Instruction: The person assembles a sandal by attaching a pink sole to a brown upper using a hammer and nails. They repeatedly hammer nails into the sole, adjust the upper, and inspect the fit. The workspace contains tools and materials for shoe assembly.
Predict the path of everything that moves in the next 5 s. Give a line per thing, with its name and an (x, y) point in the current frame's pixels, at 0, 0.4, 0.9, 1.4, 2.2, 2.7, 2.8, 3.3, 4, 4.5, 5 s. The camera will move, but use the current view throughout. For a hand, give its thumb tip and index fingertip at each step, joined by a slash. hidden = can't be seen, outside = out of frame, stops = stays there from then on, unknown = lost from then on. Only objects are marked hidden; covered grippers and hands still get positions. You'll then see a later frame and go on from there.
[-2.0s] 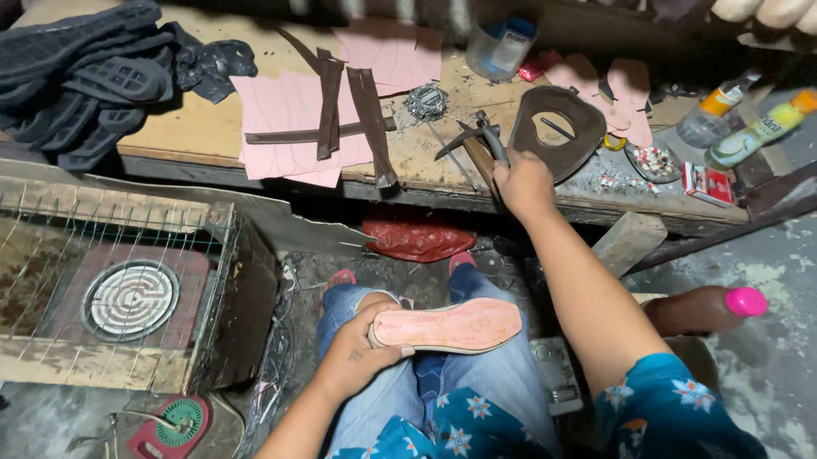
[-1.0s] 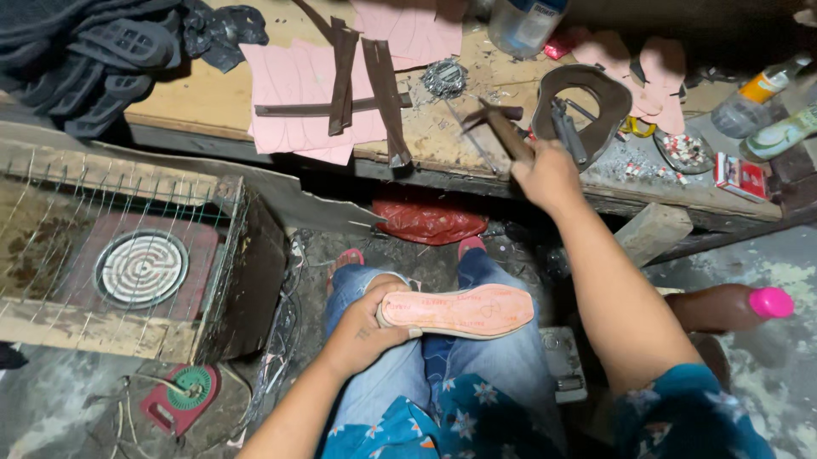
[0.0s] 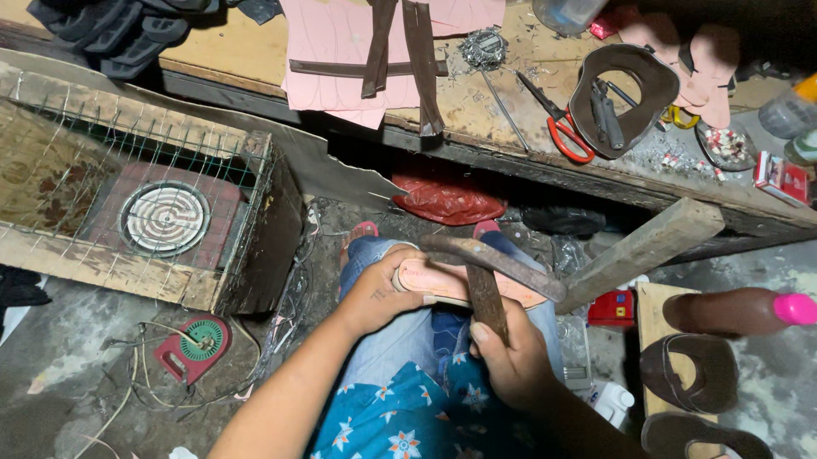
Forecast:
wooden shoe last with pink insole: (467, 284) (471, 284) (476, 289) (475, 279) (418, 310) (411, 312) (412, 313) (427, 326) (458, 282) (448, 291) (437, 276)
wooden-handled hammer: (485, 287) (441, 288) (516, 168) (515, 135) (505, 148) stops
left hand: (429, 301)/(434, 259) (427, 302)/(432, 262) (428, 309)/(424, 265) (474, 311)/(486, 250) (394, 245)/(420, 242) (387, 250)/(409, 244) (397, 260)/(416, 247) (434, 295)/(424, 247) (468, 307)/(471, 262) (474, 333)/(498, 286) (470, 311)/(479, 285)
right hand: (474, 328)/(473, 304) (459, 329)/(461, 318) (524, 208)/(543, 174) (526, 171)/(550, 142) (436, 272)/(440, 227) (424, 274)/(425, 238) (426, 274)/(427, 242) (443, 283)/(436, 257) (523, 314)/(521, 292) (511, 320)/(507, 303) (498, 309)/(497, 292)

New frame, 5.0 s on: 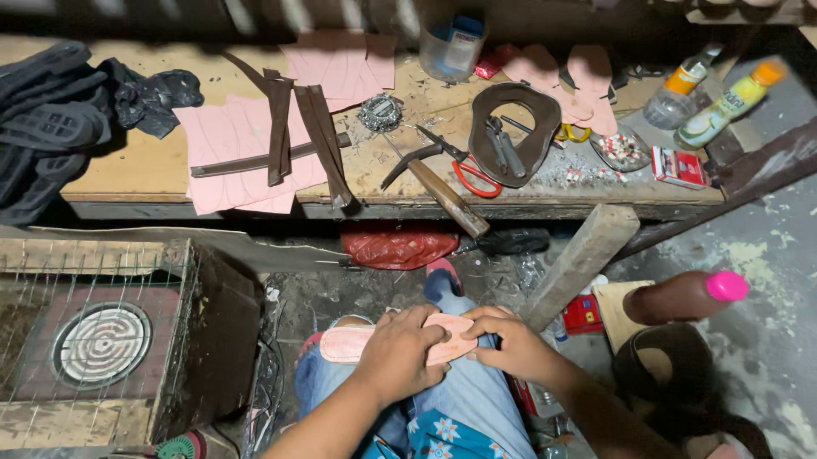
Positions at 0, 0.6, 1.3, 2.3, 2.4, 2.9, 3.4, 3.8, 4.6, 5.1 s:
wooden shoe last with pink insole: (398, 340) (397, 318) (390, 312) (393, 310) (394, 310) (392, 313) (395, 314) (392, 318) (399, 340) (396, 340)
small nail: hidden hidden hidden hidden hidden (432, 117) (435, 120) (449, 255) (461, 328) (450, 332)
left hand: (441, 373)/(444, 341) (434, 348)/(438, 315) (425, 341)/(431, 310) (425, 336)/(431, 307) (425, 336)/(431, 306) (426, 342)/(432, 309) (432, 341)/(437, 309) (432, 347)/(435, 316) (445, 356)/(443, 340) (445, 352)/(442, 341)
right hand: (475, 358)/(468, 341) (449, 152)/(446, 144) (433, 126)/(433, 124) (409, 125)/(406, 124) (408, 123)/(409, 123) (418, 123)/(420, 114) (420, 122)/(421, 113) (461, 261)/(457, 257) (466, 337)/(464, 324) (454, 339)/(457, 329)

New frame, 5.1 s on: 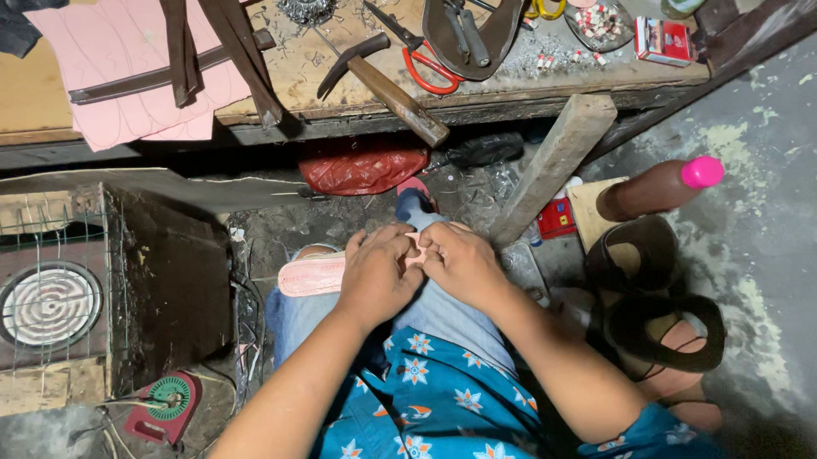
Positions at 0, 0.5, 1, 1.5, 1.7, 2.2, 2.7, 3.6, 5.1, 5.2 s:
wooden-handled hammer: (388, 91) (388, 91) (388, 91) (381, 89) (373, 84) (465, 246) (471, 280) (468, 275) (474, 298) (458, 277)
left hand: (417, 270)/(413, 259) (417, 261)/(419, 250) (415, 255)/(416, 253) (417, 253)/(414, 253) (416, 253)/(414, 254) (413, 255)/(411, 253) (413, 261)/(410, 261) (414, 290)/(404, 256) (409, 289)/(400, 235) (410, 290)/(399, 235)
right hand: (425, 255)/(428, 244) (436, 262)/(424, 253) (450, 256)/(440, 231) (409, 142)/(421, 98) (389, 130)/(403, 88) (464, 284)/(466, 257) (474, 312)/(482, 281) (471, 307)/(481, 279) (467, 318)/(469, 292) (462, 312)/(475, 287)

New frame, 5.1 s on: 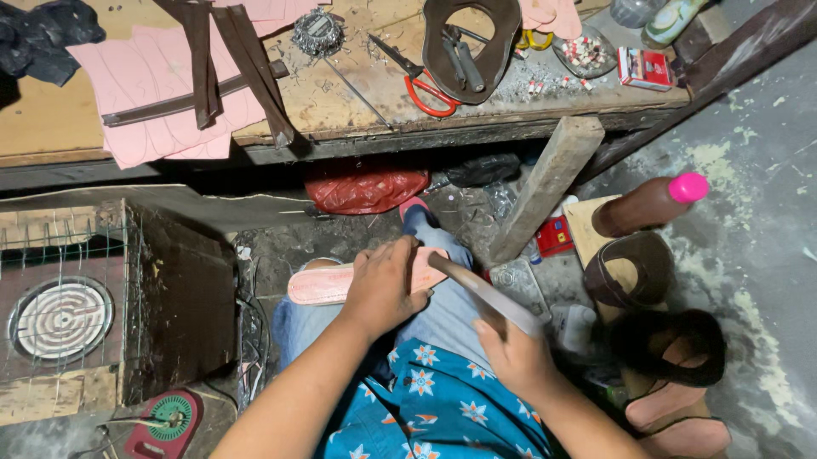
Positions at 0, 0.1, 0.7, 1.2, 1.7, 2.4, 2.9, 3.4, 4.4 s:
wooden shoe last with pink insole: (368, 277) (368, 277) (356, 285) (250, 329) (212, 348) (253, 312) (220, 268) (217, 273) (260, 292)
wooden-handled hammer: (488, 306) (470, 286) (405, 131) (395, 99) (385, 98) (373, 105) (384, 117) stops
left hand: (424, 297)/(414, 244) (425, 298)/(414, 245) (413, 305)/(405, 234) (250, 317)/(260, 253) (143, 339)/(193, 261) (227, 312)/(262, 269) (153, 253)/(205, 231) (162, 260)/(203, 241) (217, 277)/(253, 250)
right hand: (481, 324)/(482, 300) (476, 319)/(487, 295) (423, 166)/(426, 127) (403, 134)/(407, 96) (387, 130)/(393, 92) (372, 152)/(372, 114) unknown

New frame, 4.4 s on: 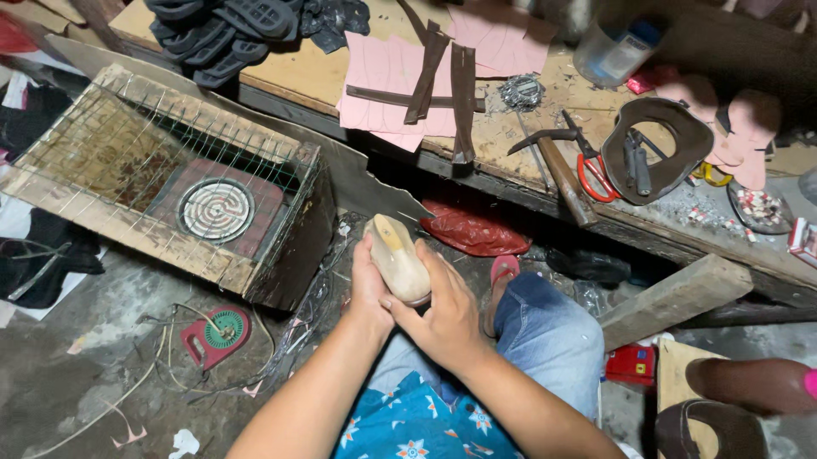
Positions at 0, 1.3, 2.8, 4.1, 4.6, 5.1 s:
wooden shoe last with pink insole: (400, 261) (491, 316) (42, 282) (213, 200) (214, 206) (192, 212)
brown leather shoe upper: (655, 148) (655, 148) (655, 148) (635, 139) (633, 111) (570, 35)
left hand: (366, 233)/(401, 226) (444, 336)/(471, 303) (94, 289)/(21, 286) (241, 207)/(222, 197) (229, 224)/(214, 214) (200, 234)/(189, 237)
right hand: (386, 303)/(421, 245) (560, 268)/(565, 262) (501, 256)/(507, 246) (633, 133)/(685, 134) (642, 99)/(645, 87) (573, 139)/(572, 124)

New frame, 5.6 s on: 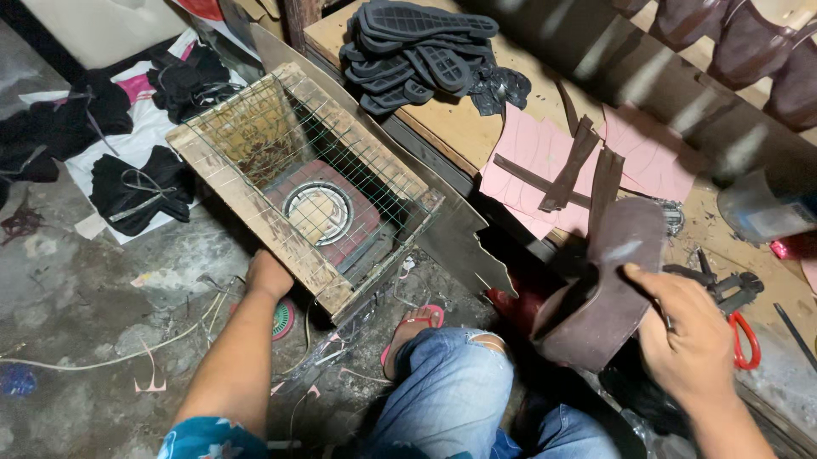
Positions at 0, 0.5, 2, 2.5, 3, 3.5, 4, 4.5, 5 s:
wooden shoe last with pink insole: (308, 219) (306, 220) outside stops
brown leather shoe upper: (606, 287) (529, 359) (665, 437) (627, 379) (467, 375) (390, 411) (547, 313) (555, 352) (563, 348)
left hand: (305, 245)/(288, 242) (301, 245)/(289, 238) (555, 376)/(569, 399) (578, 389)/(588, 327) (463, 365)/(478, 335) (448, 335)/(467, 312) (490, 294)/(495, 281) (500, 296)/(504, 303) (503, 328)/(506, 306)
right hand: (647, 309)/(633, 277) (563, 371)/(560, 338) outside/(694, 446) outside/(710, 428) (682, 455)/(672, 437) (663, 442)/(655, 427) (675, 395)/(636, 363) (657, 398)/(647, 389) (660, 400)/(649, 384)

